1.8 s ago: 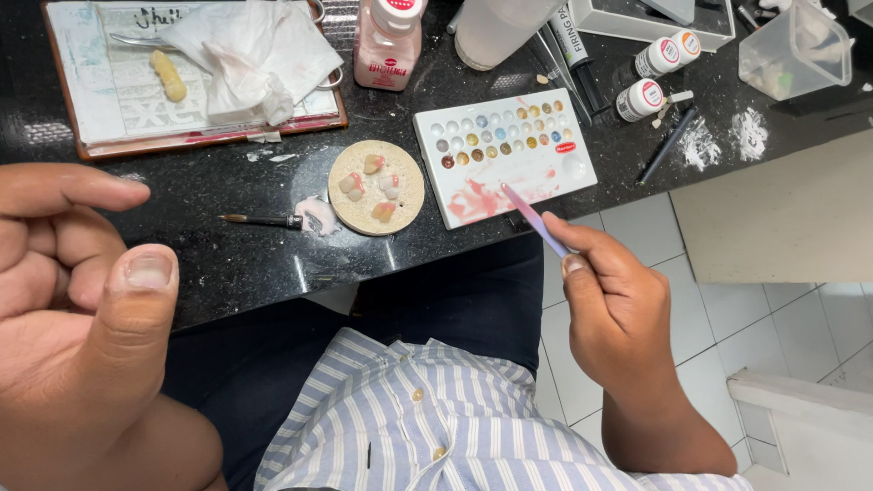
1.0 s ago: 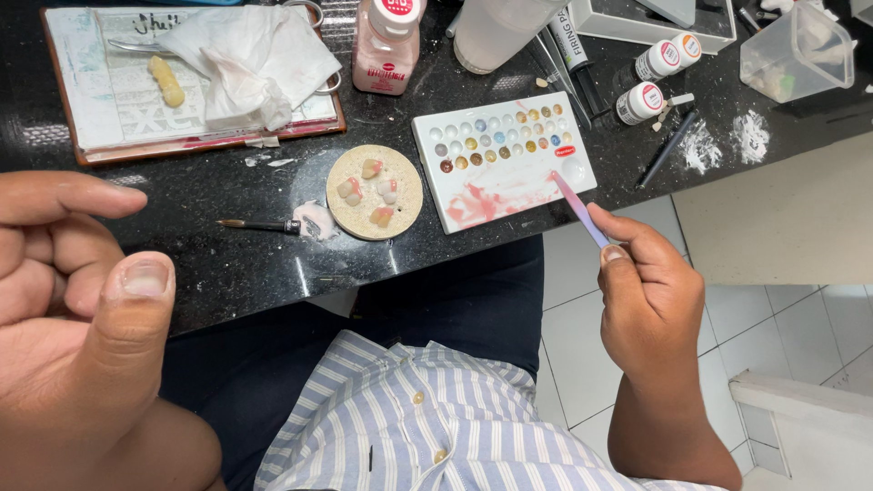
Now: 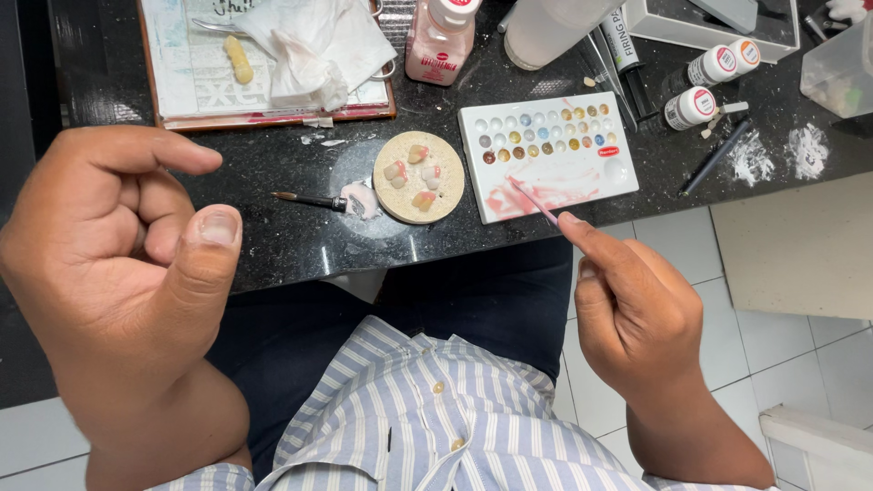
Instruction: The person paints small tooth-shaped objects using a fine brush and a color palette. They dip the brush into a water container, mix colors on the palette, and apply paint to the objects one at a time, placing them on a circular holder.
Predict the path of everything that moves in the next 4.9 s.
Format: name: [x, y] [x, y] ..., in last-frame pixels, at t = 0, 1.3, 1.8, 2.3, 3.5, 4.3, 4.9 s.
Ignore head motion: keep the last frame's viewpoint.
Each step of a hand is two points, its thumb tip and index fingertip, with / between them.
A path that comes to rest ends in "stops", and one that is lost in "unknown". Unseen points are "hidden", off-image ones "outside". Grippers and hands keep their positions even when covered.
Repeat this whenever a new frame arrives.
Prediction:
lavender plastic mixing spatula: [551, 218] [547, 211] [592, 232] [637, 227] [637, 245] [638, 241] [616, 239]
left hand: [234, 206]/[192, 161] [239, 205]/[196, 163] [237, 210]/[190, 167] [234, 213]/[191, 158] [233, 222]/[191, 175] [218, 217]/[184, 169] [221, 215]/[180, 162]
right hand: [591, 260]/[571, 217] [591, 259]/[566, 208] [621, 260]/[607, 218] [656, 257]/[645, 216] [657, 272]/[642, 235] [659, 268]/[642, 231] [632, 267]/[615, 227]

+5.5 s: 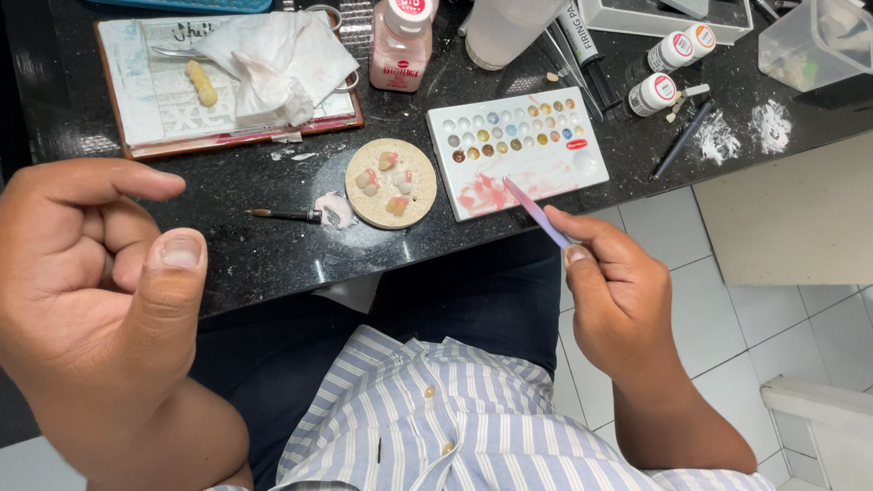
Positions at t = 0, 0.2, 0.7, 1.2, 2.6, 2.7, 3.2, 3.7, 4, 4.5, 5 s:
lavender plastic mixing spatula: [548, 226] [562, 221] [531, 215] [516, 199] [527, 187] [520, 190] [573, 213] [562, 214] [546, 221] [526, 220] [538, 231]
left hand: [198, 231]/[150, 188] [198, 225]/[155, 187] [207, 213]/[167, 186] [210, 208]/[170, 177] [214, 214]/[171, 183] [217, 215]/[169, 181] [220, 227]/[168, 186] [215, 224]/[164, 185] [206, 215]/[170, 181] [199, 203]/[174, 186] [200, 200]/[175, 186]
right hand: [577, 249]/[555, 214] [585, 247]/[563, 210] [567, 244]/[551, 210] [565, 224]/[533, 187] [566, 227]/[537, 190] [580, 220]/[553, 182] [602, 239]/[585, 209] [590, 240]/[573, 209] [574, 245]/[556, 218] [547, 248]/[535, 216] [555, 259]/[545, 224]

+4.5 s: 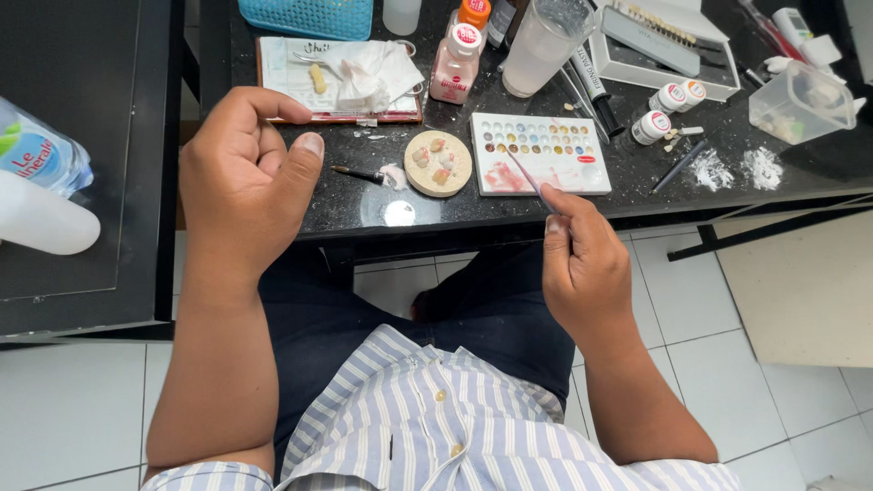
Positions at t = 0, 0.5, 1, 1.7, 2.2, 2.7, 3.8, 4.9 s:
lavender plastic mixing spatula: [539, 192] [546, 197] [534, 203] [517, 208] [536, 198] [534, 201] [551, 251] outside
right hand: [555, 216]/[546, 189] [561, 228]/[554, 198] [545, 238]/[540, 211] [535, 256]/[526, 227] [554, 236]/[547, 213] [552, 234]/[544, 211] [569, 285]/[565, 263] outside

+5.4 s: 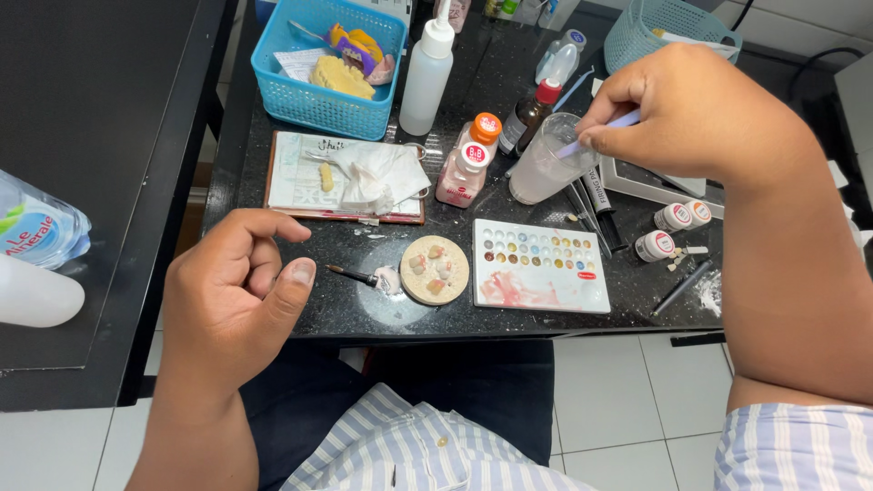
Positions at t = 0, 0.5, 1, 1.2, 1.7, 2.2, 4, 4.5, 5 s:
lavender plastic mixing spatula: [603, 132] [691, 137] [687, 213] [642, 250] [573, 261] stops
left hand: [311, 263]/[297, 236] [315, 267]/[300, 239] [317, 274]/[301, 245] [318, 270]/[298, 241] [310, 265]/[292, 247] [316, 293]/[311, 276] [348, 273]/[330, 240] [373, 281]/[352, 236] [377, 284]/[356, 243]
right hand: [595, 134]/[599, 125] [698, 149]/[699, 128] [690, 235]/[696, 217] [659, 263]/[659, 248] [684, 341]/[713, 307] [618, 482]/[605, 467] unknown

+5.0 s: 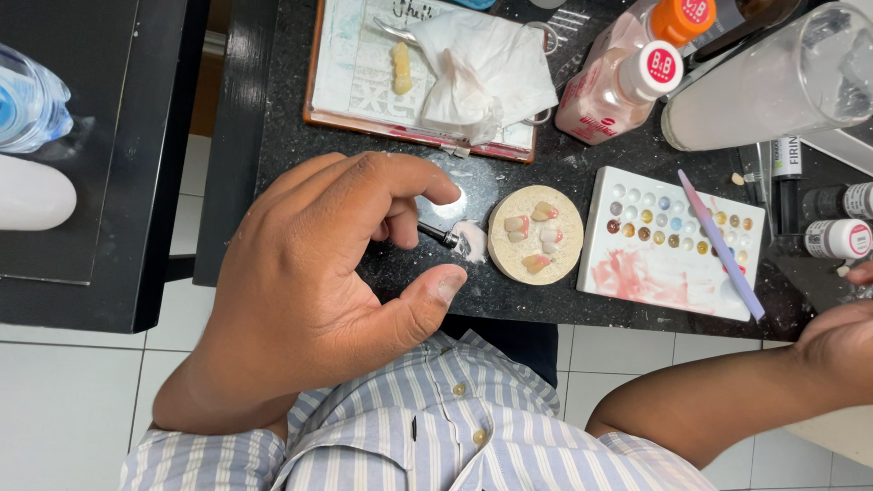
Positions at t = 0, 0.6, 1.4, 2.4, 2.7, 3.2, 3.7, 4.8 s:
fine paintbrush with dark blue handle: hidden hidden hidden [785, 387] [787, 390] [746, 363] [697, 355] [699, 353]
left hand: [473, 279]/[443, 198] [447, 277]/[439, 214] [441, 277]/[438, 225] [451, 284]/[440, 223] [451, 283]/[438, 225] [440, 278]/[430, 221] stops

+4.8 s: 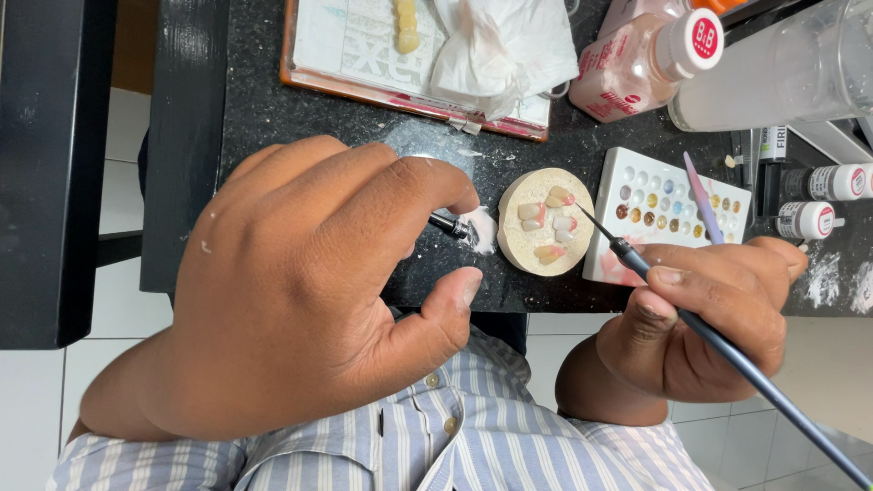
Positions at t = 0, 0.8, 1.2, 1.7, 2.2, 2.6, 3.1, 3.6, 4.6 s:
fine paintbrush with dark blue handle: [723, 348] [728, 346] [793, 359] [788, 354] [799, 378] [702, 357] [681, 348] [692, 355] [695, 340]
right hand: [636, 277]/[663, 268] [643, 270]/[674, 266] [746, 330]/[767, 314] [730, 314]/[741, 308] [738, 347]/[747, 323] [647, 301]/[676, 294] [620, 284]/[647, 278] [628, 285]/[654, 279] [631, 279]/[661, 276]

